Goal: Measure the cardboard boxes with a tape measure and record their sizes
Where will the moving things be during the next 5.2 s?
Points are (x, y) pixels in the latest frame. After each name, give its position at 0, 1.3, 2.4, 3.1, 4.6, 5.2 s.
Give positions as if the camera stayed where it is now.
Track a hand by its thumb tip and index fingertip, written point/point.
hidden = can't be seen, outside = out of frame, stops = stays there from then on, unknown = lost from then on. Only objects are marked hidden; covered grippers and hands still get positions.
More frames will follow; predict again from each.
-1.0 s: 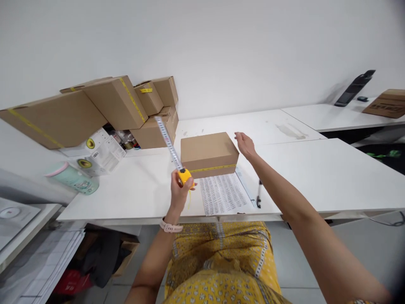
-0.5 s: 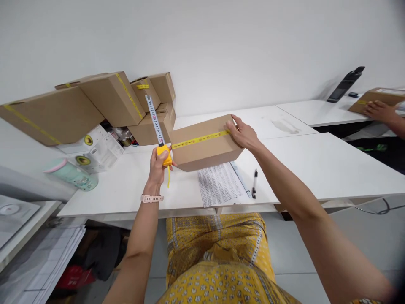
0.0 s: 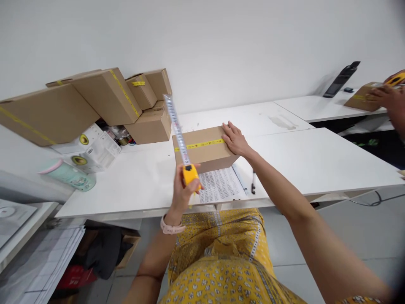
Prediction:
yellow tape measure: (190, 177) (217, 201) (212, 202) (167, 200) (174, 151) (178, 149)
left hand: (198, 177)/(190, 167) (225, 203)/(218, 193) (220, 207)/(214, 194) (166, 208)/(167, 186) (178, 161)/(179, 150) (179, 156)/(186, 147)
right hand: (223, 135)/(223, 124) (219, 136)/(212, 128) (218, 138)/(211, 130) (219, 142)/(217, 127) (259, 172)/(257, 169) (227, 131)/(224, 131)

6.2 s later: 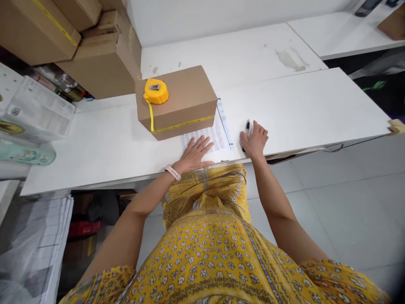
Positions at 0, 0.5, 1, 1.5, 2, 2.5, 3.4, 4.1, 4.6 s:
black and white pen: (246, 137) (253, 138) (245, 143) (249, 136) (234, 142) (233, 137) (230, 142) stops
right hand: (243, 133)/(251, 124) (255, 137)/(252, 126) (259, 131)/(239, 135) (239, 131)/(240, 132) (218, 142)/(219, 143) (218, 142)/(222, 145) stops

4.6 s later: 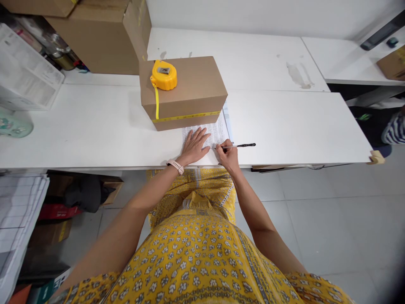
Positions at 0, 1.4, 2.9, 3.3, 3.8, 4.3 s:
black and white pen: (235, 146) (236, 146) (237, 144) (236, 145) (237, 145) (249, 148)
right hand: (217, 145)/(221, 150) (218, 145)/(222, 150) (218, 145)/(222, 149) (218, 144)/(223, 149) (219, 145)/(223, 149) (234, 137)/(234, 140)

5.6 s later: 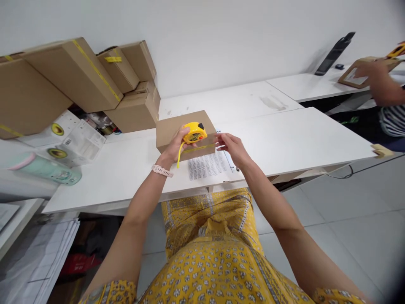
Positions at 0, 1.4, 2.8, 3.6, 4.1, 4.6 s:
yellow tape measure: (194, 133) (142, 137) (187, 145) (194, 157) (197, 162) (159, 175)
left hand: (189, 128)/(194, 130) (137, 131)/(142, 130) (184, 136)/(190, 142) (193, 149)/(195, 152) (196, 154)/(198, 156) (166, 172)/(155, 166)
right hand: (222, 135)/(215, 139) (206, 119)/(209, 126) (196, 115)/(196, 119) (181, 121)/(180, 119) (181, 121)/(180, 119) (222, 124)/(218, 124)

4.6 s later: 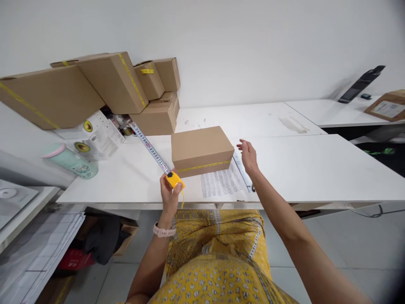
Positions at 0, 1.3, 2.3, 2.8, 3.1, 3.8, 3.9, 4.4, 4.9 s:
brown cardboard box with yellow tape: (202, 151) (211, 152) (210, 151) (210, 152) (210, 152) (212, 169) (212, 169) (212, 169) (205, 165)
yellow tape measure: (174, 181) (219, 206) (225, 205) (225, 206) (222, 206) (227, 236) (230, 242) (228, 232) (173, 194)
left hand: (184, 180)/(173, 172) (226, 213)/(220, 195) (233, 217)/(224, 196) (234, 218)/(223, 197) (232, 220)/(219, 195) (233, 258)/(227, 218) (236, 267)/(232, 223) (234, 251)/(228, 220) (183, 201)/(170, 184)
right hand: (245, 139)/(238, 138) (232, 135)/(221, 128) (224, 136)/(214, 128) (225, 137)/(214, 129) (227, 135)/(217, 125) (269, 163)/(259, 150) (279, 161)/(269, 150) (250, 208)/(244, 202) (254, 170)/(245, 162)

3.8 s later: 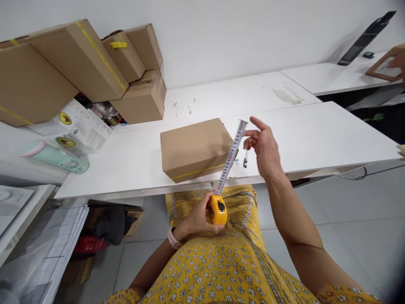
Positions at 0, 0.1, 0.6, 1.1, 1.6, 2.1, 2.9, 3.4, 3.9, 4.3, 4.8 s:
brown cardboard box with yellow tape: (197, 149) (197, 149) (197, 149) (192, 147) (193, 115) (199, 124) stops
yellow tape measure: (218, 210) (221, 215) (219, 207) (163, 178) (169, 147) (167, 123) (187, 119) stops
black and white pen: (246, 158) (246, 158) (246, 158) (246, 158) (246, 158) (246, 158) (259, 151) (235, 157) (241, 155) (240, 152) (237, 152)
left hand: (223, 228)/(218, 194) (226, 235)/(223, 199) (225, 222)/(219, 196) (173, 185)/(160, 170) (179, 154)/(168, 143) (180, 132)/(163, 115) (219, 185)/(217, 167) (219, 183)/(222, 168) (218, 181)/(221, 169) (218, 181)/(223, 166) (218, 181)/(223, 166)
right hand: (253, 136)/(244, 125) (262, 133)/(254, 123) (237, 183)/(232, 178) (242, 146)/(234, 140) (231, 115)/(222, 108) (247, 136)/(250, 136) (254, 153)/(252, 148) (229, 155)/(227, 156) (227, 157)/(232, 161) (228, 158)/(234, 162) (228, 160)/(234, 164)

